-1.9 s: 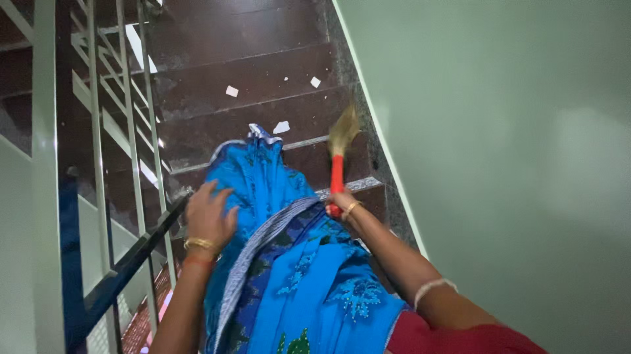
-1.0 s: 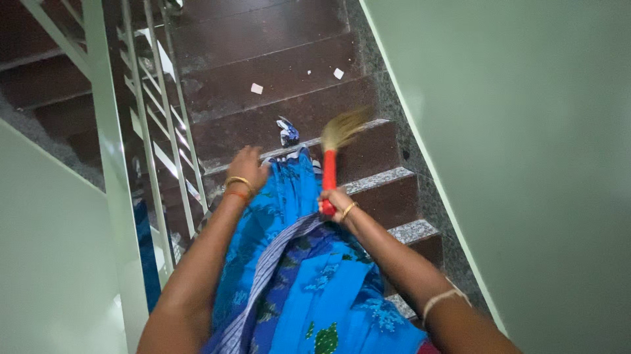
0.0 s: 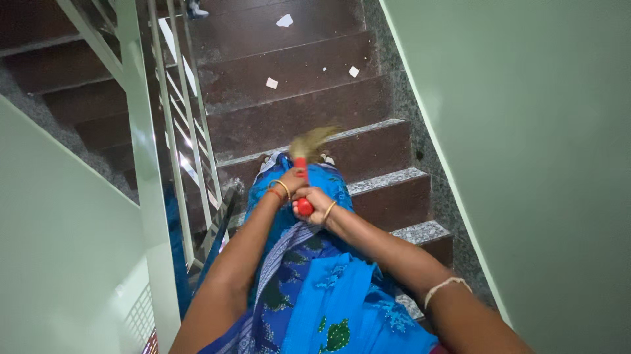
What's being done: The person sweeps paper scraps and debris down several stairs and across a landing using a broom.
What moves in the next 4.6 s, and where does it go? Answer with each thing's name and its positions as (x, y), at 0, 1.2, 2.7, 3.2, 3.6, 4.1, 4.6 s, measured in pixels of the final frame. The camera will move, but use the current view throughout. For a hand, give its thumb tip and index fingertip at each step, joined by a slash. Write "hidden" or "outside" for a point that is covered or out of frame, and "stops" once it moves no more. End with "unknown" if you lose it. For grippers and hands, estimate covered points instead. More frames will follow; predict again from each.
grass broom with red handle: (301, 165) (257, 140) (314, 145) (384, 105) (410, 125) (369, 83) (388, 85)
left hand: (311, 182)/(309, 169) (276, 171)/(269, 159) (324, 152)/(318, 148) (359, 150)/(356, 142) (368, 146)/(364, 139) (385, 149)/(368, 141) (361, 115)/(359, 109)
right hand: (294, 194)/(294, 193) (294, 200)/(293, 178) (359, 166)/(351, 158) (408, 177)/(413, 155) (391, 166)/(396, 158) (399, 174)/(400, 149) (371, 112)/(372, 110)

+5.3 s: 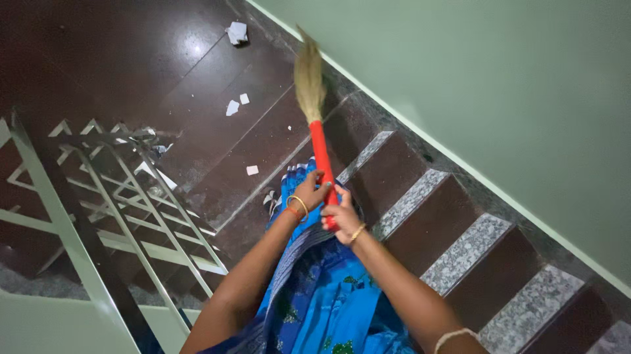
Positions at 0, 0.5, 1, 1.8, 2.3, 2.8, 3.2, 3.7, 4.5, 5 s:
grass broom with red handle: (317, 128) (271, 173) (293, 128) (304, 97) (290, 150) (262, 129) (254, 193) (207, 172) (210, 201) (231, 210)
small square paper scrap: (252, 170) (252, 170) (252, 170) (252, 170) (252, 170) (252, 170) (252, 170) (116, 143) (170, 100) (170, 100)
left hand: (327, 185)/(319, 174) (302, 207)/(299, 199) (307, 186)/(303, 175) (351, 139)/(338, 129) (323, 155)/(319, 153) (302, 160)/(295, 155) (273, 189)/(271, 185) (272, 194)/(265, 183) (270, 219)/(260, 204) (295, 205)/(280, 196)
right hand: (323, 211)/(332, 186) (302, 231)/(301, 210) (316, 210)/(322, 185) (355, 162)/(352, 140) (332, 161)/(327, 158) (307, 182)/(302, 162) (278, 201)/(278, 199) (272, 216)/(264, 194) (265, 226)/(256, 218) (294, 208)/(283, 209)

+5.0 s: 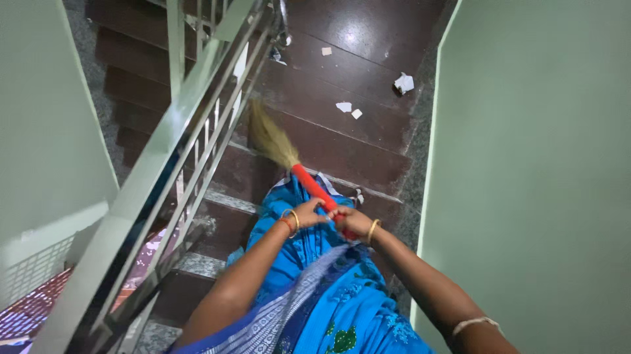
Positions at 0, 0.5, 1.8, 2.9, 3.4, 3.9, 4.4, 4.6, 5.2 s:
grass broom with red handle: (298, 169) (346, 164) (429, 159) (402, 94) (380, 131) (398, 101) (410, 137) (413, 118) (438, 127)
small square paper scrap: (357, 114) (357, 114) (357, 114) outside outside outside outside stops
irregular white paper scrap: (344, 106) (344, 106) (344, 106) (340, 37) (329, 47) stops
left hand: (329, 222)/(324, 203) (366, 201)/(361, 192) (425, 208)/(415, 211) (381, 148)/(380, 144) (363, 149)/(364, 149) (382, 148)/(379, 145) (395, 159)/(390, 165) (399, 157)/(396, 156) (424, 157)/(423, 159)
right hand: (337, 228)/(329, 219) (368, 216)/(368, 202) (422, 221)/(421, 215) (381, 151)/(383, 149) (363, 147)/(366, 145) (380, 150)/(385, 146) (394, 151)/(398, 151) (401, 158)/(403, 155) (426, 153)/(429, 151)

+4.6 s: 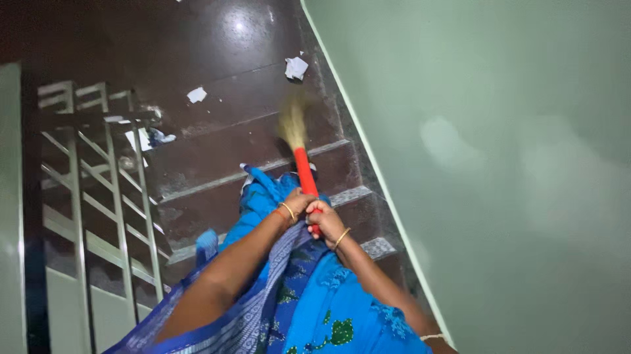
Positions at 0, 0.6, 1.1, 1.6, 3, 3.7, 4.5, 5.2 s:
grass broom with red handle: (300, 154) (329, 149) (266, 153) (196, 211) (235, 166) (219, 193) (200, 185) (221, 101)
left hand: (317, 197)/(315, 194) (340, 182)/(341, 182) (305, 183)/(302, 180) (249, 206)/(245, 206) (278, 202)/(279, 203) (255, 202)/(259, 207) (245, 170)/(240, 169) (282, 111)/(268, 116)
right hand: (309, 218)/(310, 212) (328, 201)/(331, 194) (298, 215)/(299, 205) (246, 235)/(240, 226) (248, 238)/(248, 227) (229, 232)/(230, 223) (233, 193)/(235, 188) (288, 137)/(286, 131)

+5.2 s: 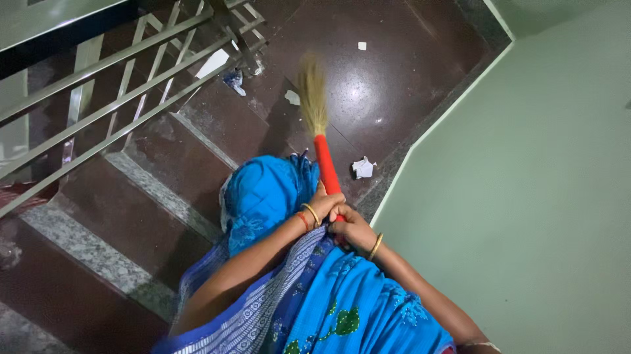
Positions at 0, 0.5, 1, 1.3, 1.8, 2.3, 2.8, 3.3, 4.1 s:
grass broom with red handle: (320, 141) (296, 158) (296, 122) (253, 102) (261, 102) (266, 99) (299, 123) (296, 126) (338, 145)
small square paper scrap: (290, 96) (290, 96) (338, 84) (345, 92) stops
irregular white paper scrap: (295, 99) (295, 99) (327, 82) (333, 90) stops
blue and white wrapper: (235, 82) (235, 82) (235, 82) (243, 79) (257, 73) (311, 91) stops
left hand: (341, 198)/(326, 183) (328, 188)/(321, 181) (326, 180)/(322, 177) (307, 152)/(305, 158) (291, 144)/(289, 148) (297, 157)/(295, 159) (306, 167)/(304, 167) (312, 178)/(307, 170) (336, 202)/(333, 188)
right hand: (329, 227)/(333, 221) (327, 203)/(327, 197) (312, 200)/(313, 193) (303, 173)/(296, 167) (272, 156)/(273, 154) (281, 173)/(283, 168) (289, 174)/(290, 172) (305, 197)/(306, 190) (321, 222)/(325, 216)

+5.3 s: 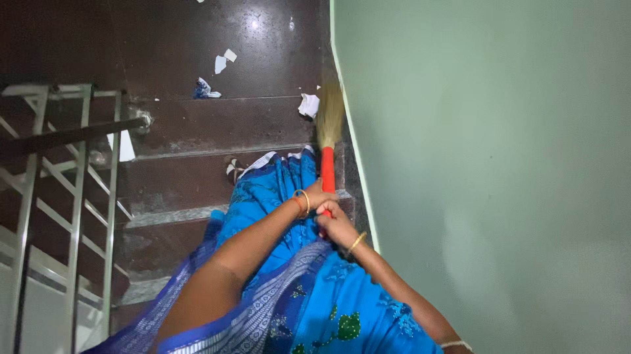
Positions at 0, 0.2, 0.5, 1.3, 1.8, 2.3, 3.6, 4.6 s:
grass broom with red handle: (327, 152) (303, 159) (275, 121) (235, 157) (173, 137) (288, 149) (294, 53) (209, 69)
crumpled white paper: (309, 105) (309, 105) (281, 33) (270, 6) stops
left hand: (336, 198)/(330, 186) (314, 193)/(312, 191) (293, 185)/(284, 167) (259, 187)/(257, 183) (243, 178)/(217, 170) (299, 194)/(296, 190) (323, 124)/(299, 107) (260, 86)/(253, 88)
right hand: (317, 219)/(319, 213) (296, 212)/(298, 208) (277, 216)/(277, 207) (238, 216)/(241, 212) (241, 212)/(236, 205) (276, 218)/(279, 212) (319, 154)/(323, 137) (261, 105)/(257, 92)

